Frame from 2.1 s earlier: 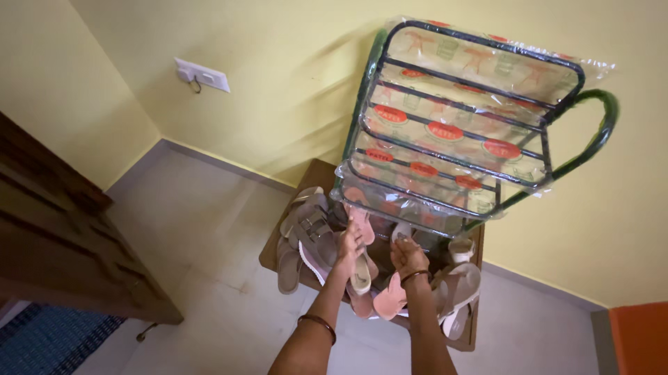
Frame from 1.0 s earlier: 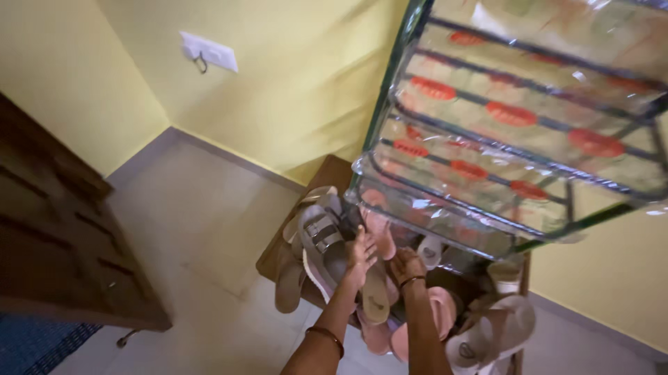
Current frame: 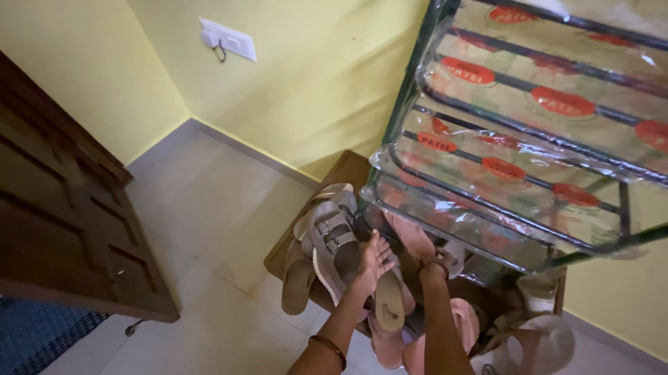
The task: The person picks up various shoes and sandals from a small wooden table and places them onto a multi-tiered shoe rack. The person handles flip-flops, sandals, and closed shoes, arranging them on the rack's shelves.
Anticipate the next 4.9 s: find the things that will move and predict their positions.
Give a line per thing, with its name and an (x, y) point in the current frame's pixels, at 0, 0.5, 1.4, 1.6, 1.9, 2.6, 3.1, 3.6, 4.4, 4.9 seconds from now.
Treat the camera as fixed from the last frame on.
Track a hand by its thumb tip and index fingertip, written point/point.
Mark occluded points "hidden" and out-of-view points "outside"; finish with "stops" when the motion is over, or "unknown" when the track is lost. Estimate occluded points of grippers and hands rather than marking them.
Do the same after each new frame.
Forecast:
peach-pink flip-flop: (408, 230) (417, 251) (382, 280) (372, 285) stops
left hand: (374, 232)/(383, 239) (388, 241)/(393, 250) (374, 313)/(376, 315) (361, 318)/(364, 317) (365, 319)/(369, 321) (379, 320)/(374, 318) (442, 233)/(440, 237) (451, 246)/(450, 244) (424, 255)/(432, 247) (418, 239)/(414, 246)
right hand: (425, 245)/(420, 241) (431, 262)/(425, 261) (372, 317)/(370, 320) (367, 318)/(370, 311) (373, 317)/(376, 311) (375, 348)/(379, 343) (471, 263)/(474, 264) (451, 262)/(450, 258) (446, 249)/(444, 249) (445, 250)/(443, 250)

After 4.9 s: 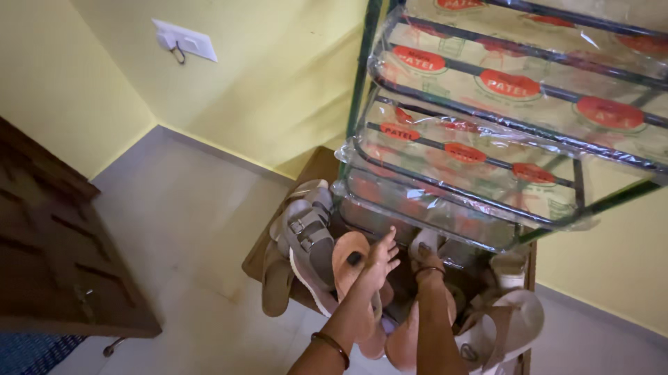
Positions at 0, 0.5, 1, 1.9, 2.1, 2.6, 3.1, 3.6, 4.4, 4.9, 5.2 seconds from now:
grey-beige flip-flop with heart logo: (424, 244) (428, 248) (451, 289) (398, 299) (392, 294) (388, 295) (400, 301) stops
left hand: (391, 231)/(389, 238) (392, 239)/(392, 246) (423, 287)/(423, 291) (384, 340)/(384, 338) (375, 341)/(377, 339) (366, 334)/(364, 336) (378, 339)/(379, 333) outside/(465, 372) outside outside outside/(532, 372)
right hand: (422, 239)/(420, 239) (414, 263)/(425, 250) (439, 310)/(434, 303) (384, 336)/(389, 326) (377, 328)/(382, 321) (377, 328)/(383, 312) (425, 361)/(430, 342) outside outside outside outside

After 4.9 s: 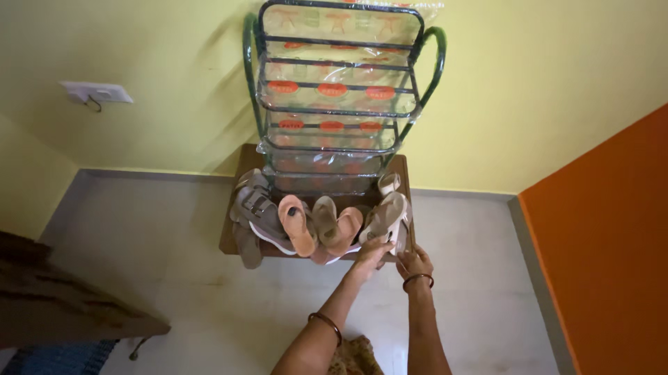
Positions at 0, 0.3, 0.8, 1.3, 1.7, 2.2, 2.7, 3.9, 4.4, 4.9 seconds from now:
beige flip-flops with brown straps: (383, 219) (383, 219) (384, 223) (376, 229) (378, 224) (380, 219) (388, 202) (349, 164) (363, 147) (393, 122)
left hand: (392, 244)/(391, 245) (405, 235)/(398, 229) (398, 236)/(399, 235) (370, 239)/(365, 238) (365, 243)/(362, 244) (368, 240)/(367, 241) (367, 225)/(366, 221) (351, 216)/(348, 209) (357, 192)/(356, 185) (387, 161)/(388, 158)
right hand: (407, 250)/(413, 244) (409, 236)/(415, 228) (401, 236)/(403, 229) (378, 247)/(389, 242) (366, 239)/(371, 240) (376, 236)/(372, 238) (378, 224)/(381, 222) (356, 206)/(352, 205) (362, 191)/(365, 190) (394, 157)/(406, 150)

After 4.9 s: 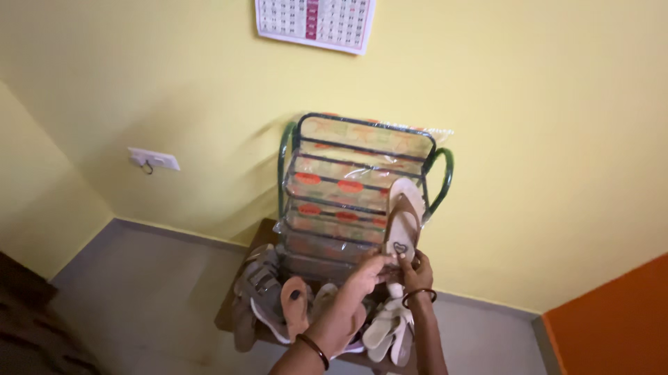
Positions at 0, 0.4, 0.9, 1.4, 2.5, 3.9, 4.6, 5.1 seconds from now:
beige flip-flops with brown straps: (403, 219) (414, 194) (413, 188) stops
left hand: (395, 257)/(396, 253) (408, 228)/(409, 224) (408, 217)/(410, 215) (409, 217)/(409, 216) (410, 224)/(405, 220) (288, 266)/(290, 264) (249, 290)/(251, 288) (251, 287)/(253, 286)
right hand: (402, 253)/(414, 247) (417, 223)/(424, 219) (418, 212)/(425, 210) (420, 213)/(425, 211) (425, 226)/(429, 226) (294, 276)/(300, 268) (282, 291)/(278, 286) (287, 291)/(287, 286)

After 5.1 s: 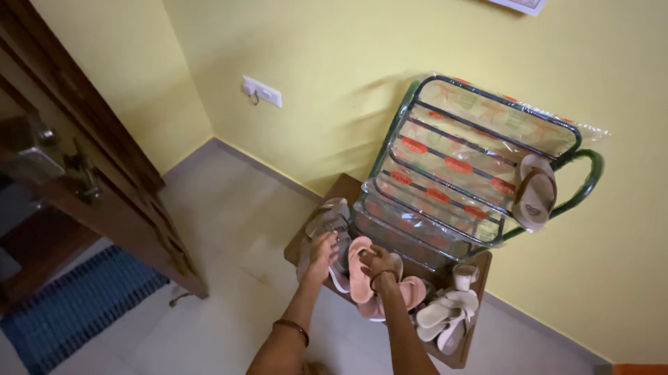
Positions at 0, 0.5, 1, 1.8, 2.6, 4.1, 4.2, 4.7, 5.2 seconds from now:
peach-pink flip-flop: (360, 270) (360, 270) (362, 267) (364, 267) (383, 250) (416, 240) (417, 243) (409, 241) (430, 230)
grey-beige flip-flop with heart logo: (396, 267) (396, 267) (396, 267) (396, 267) (396, 267) (396, 267) (396, 267) (393, 282) hidden
left hand: (336, 233)/(335, 233) (343, 236)/(342, 237) (338, 228)/(339, 233) (360, 277)/(355, 277) (378, 257)/(386, 258) (385, 253)/(382, 246) (379, 254)/(380, 242) (377, 253)/(379, 244) (397, 250)/(398, 240)
right hand: (367, 248)/(367, 244) (374, 245)/(366, 244) (357, 254)/(357, 250) (360, 272)/(362, 269) (370, 278)/(371, 272) (439, 260)/(419, 245) (441, 256)/(423, 244) (425, 262)/(421, 260) (418, 249)/(409, 242)

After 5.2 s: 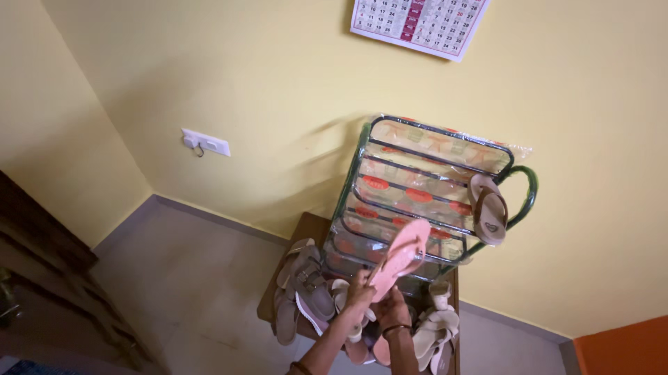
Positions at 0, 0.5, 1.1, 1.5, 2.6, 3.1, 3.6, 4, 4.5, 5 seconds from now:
peach-pink flip-flop: (399, 258) (379, 238) (391, 230) (412, 206) (404, 228) (354, 297) (381, 316) (391, 336) (403, 322) (395, 330)
pink flip-flop: (382, 350) (382, 350) (382, 350) (382, 350) (382, 350) (382, 350) (382, 350) (413, 314) (420, 305) (420, 305)
left hand: (374, 288)/(373, 277) (372, 273)/(366, 264) (373, 265)/(369, 255) (389, 249)/(390, 241) (396, 266)/(399, 258) (362, 323)/(364, 318) (373, 334)/(378, 328) (384, 338)/(386, 335) (395, 327)/(393, 317) (375, 344)/(371, 343)
right hand: (394, 283)/(384, 277) (382, 279)/(379, 271) (383, 272)/(386, 261) (411, 241)/(411, 234) (415, 267)/(415, 257) (373, 321)/(372, 316) (387, 332)/(384, 330) (406, 328)/(404, 328) (410, 320)/(409, 319) (400, 333)/(399, 330)

